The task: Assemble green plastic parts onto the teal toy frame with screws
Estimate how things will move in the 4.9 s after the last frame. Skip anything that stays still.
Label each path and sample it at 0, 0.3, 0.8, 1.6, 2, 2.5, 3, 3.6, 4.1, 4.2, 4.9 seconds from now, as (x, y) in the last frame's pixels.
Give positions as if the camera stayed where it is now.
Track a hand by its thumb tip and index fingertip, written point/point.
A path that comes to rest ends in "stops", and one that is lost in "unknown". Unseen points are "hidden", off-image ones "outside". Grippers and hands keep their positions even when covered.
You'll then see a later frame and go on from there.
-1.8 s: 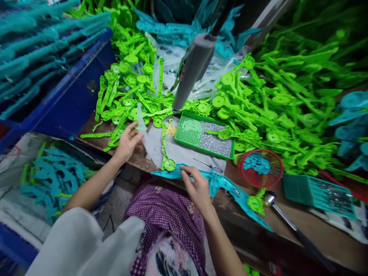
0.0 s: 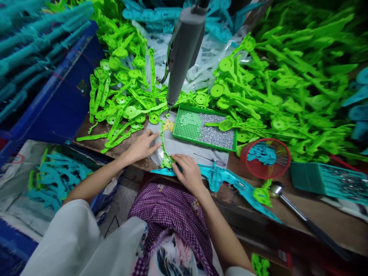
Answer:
long thin green plastic arm: hidden hidden hidden (90, 103) (90, 103) (90, 103) (87, 107) (90, 110) (88, 122) (89, 126) (82, 131)
left hand: (159, 144)/(160, 133) (162, 139)/(162, 135) (163, 135)/(163, 131) (114, 151)/(107, 148) (88, 140)/(89, 134) (93, 122)/(93, 118) (86, 129)/(87, 125) (87, 127)/(86, 127) (86, 141)/(85, 140) (87, 143)/(86, 142) (69, 146)/(69, 143)
right hand: (173, 164)/(171, 157) (173, 164)/(170, 156) (173, 165)/(171, 156) (168, 172)/(165, 165) (167, 177)/(163, 169) (167, 178)/(164, 171) (166, 181)/(163, 174) (167, 179)/(164, 173) (161, 175)/(156, 170) (153, 167)/(148, 162) (127, 132)/(125, 128)

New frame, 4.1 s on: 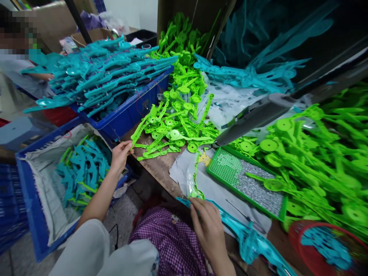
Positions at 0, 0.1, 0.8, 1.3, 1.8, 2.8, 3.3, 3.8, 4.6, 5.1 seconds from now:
gray electric screwdriver: (256, 117) (256, 117) (256, 117) (256, 117) (256, 117) (256, 117) (256, 117) (256, 117) (260, 120) (268, 132)
green plastic arm cover with round end: (158, 153) (158, 153) (162, 153) (169, 187) (198, 189) (194, 180) (193, 180) (193, 180) (193, 186) (194, 187)
long thin green plastic arm: (140, 129) (138, 132) (132, 134) (138, 126) stops
left hand: (133, 143)/(131, 142) (132, 145)/(130, 143) (121, 142)/(121, 140) (142, 183)/(142, 181) (200, 167)/(196, 159) (201, 163)/(203, 158) (199, 164)/(201, 161) stops
right hand: (192, 207)/(189, 199) (188, 195)/(185, 187) (178, 153)/(175, 147) (188, 201)/(185, 189) (210, 216)/(217, 202) (197, 200)/(206, 189) (195, 200)/(199, 187) (196, 202)/(192, 188) (248, 119)/(239, 120) (257, 127)/(243, 132)

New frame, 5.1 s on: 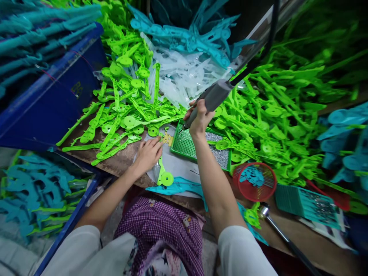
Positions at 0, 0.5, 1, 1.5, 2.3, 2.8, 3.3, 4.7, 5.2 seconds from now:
gray electric screwdriver: (209, 101) (219, 98) (182, 102) (171, 101) (211, 111) (212, 112) (224, 113) (184, 131) (176, 132)
translucent white plastic insert: (156, 165) (156, 165) (156, 165) (156, 165) (156, 165) (156, 165) (156, 165) (155, 156) (155, 156)
left hand: (162, 149)/(164, 144) (161, 149)/(164, 144) (160, 150)/(163, 146) (160, 150)/(163, 146) (161, 149)/(164, 145) (161, 149)/(163, 145) (157, 151)/(154, 141) (164, 163)/(155, 147) (164, 163)/(157, 149)
right hand: (200, 98)/(191, 105) (213, 94)/(198, 96) (170, 101)/(163, 108) (158, 102)/(160, 114) (200, 110)/(193, 114) (200, 109)/(194, 115) (215, 109)/(201, 111) (169, 135)/(162, 138) (161, 139)/(158, 141)

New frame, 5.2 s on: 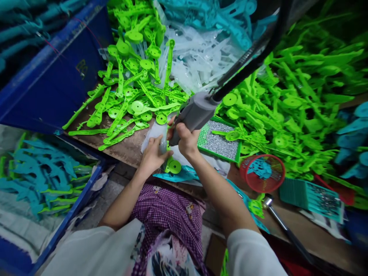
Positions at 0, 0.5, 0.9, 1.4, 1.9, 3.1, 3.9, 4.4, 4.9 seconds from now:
gray electric screwdriver: (194, 115) (187, 118) (269, 125) (261, 112) (255, 109) (227, 99) (220, 152) (203, 149) (203, 152)
green plastic arm cover with round end: (171, 157) (170, 155) (170, 153) (171, 153) (171, 152) (170, 150) hidden hidden hidden
right hand: (176, 123)/(170, 127) (171, 126)/(168, 128) (257, 125)/(232, 121) (245, 113)/(223, 115) (240, 104)/(221, 108) (224, 97)/(210, 102) (201, 179)/(174, 157) (173, 172)/(170, 164) (188, 173)/(177, 157)

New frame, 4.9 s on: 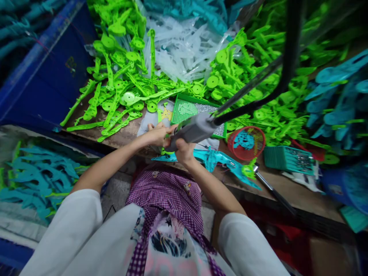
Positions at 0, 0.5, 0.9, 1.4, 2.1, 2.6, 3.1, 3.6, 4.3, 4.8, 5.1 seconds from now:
gray electric screwdriver: (194, 130) (263, 117) (235, 89) (253, 68) stops
green plastic arm cover with round end: hidden (160, 136) (162, 135) (160, 129) (167, 126) stops
teal bow-shaped toy frame: (210, 159) (210, 159) (210, 159) (208, 157) (216, 159) (242, 161) (239, 164) (257, 171) stops
left hand: (171, 145)/(171, 140) (164, 143)/(163, 142) (164, 142)/(160, 141) (162, 135)/(157, 135) (178, 155)/(183, 143) (240, 177)/(241, 169) (228, 175)/(230, 172) (229, 175)/(229, 172) (266, 177)/(259, 169) (261, 193)/(243, 195) (268, 214)/(254, 199)
right hand: (178, 138)/(170, 132) (232, 131)/(235, 125) (220, 124)/(223, 110) (221, 166)/(221, 159) (221, 158)/(220, 160) (224, 193)/(221, 197) (223, 184)/(223, 188) (263, 169)/(258, 166) (252, 182)/(240, 176) (265, 187)/(256, 182) (313, 195)/(296, 193)

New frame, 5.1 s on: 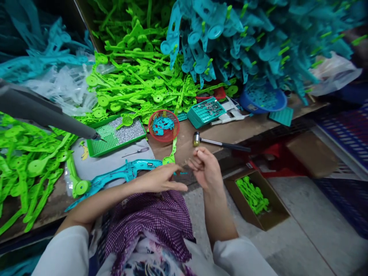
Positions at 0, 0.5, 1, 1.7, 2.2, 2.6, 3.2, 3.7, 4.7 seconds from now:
small metal spring: (187, 163) (190, 142) (183, 142) (212, 206) (177, 162) (174, 162) (178, 161) (178, 159) (179, 145)
left hand: (189, 186)/(185, 176) (178, 170)/(180, 158) (177, 170)/(179, 158) (197, 163)/(201, 161) (179, 166)/(178, 169) (170, 167)/(171, 169) (178, 162)/(177, 162) (176, 161)/(177, 156) (176, 148)/(176, 141)
right hand: (196, 151)/(193, 154) (190, 139)/(189, 143) (183, 142)/(184, 147) (207, 192)/(202, 197) (179, 164)/(179, 160) (178, 163)/(177, 159) (180, 162)/(178, 160) (179, 159)/(178, 160) (183, 143)/(184, 145)

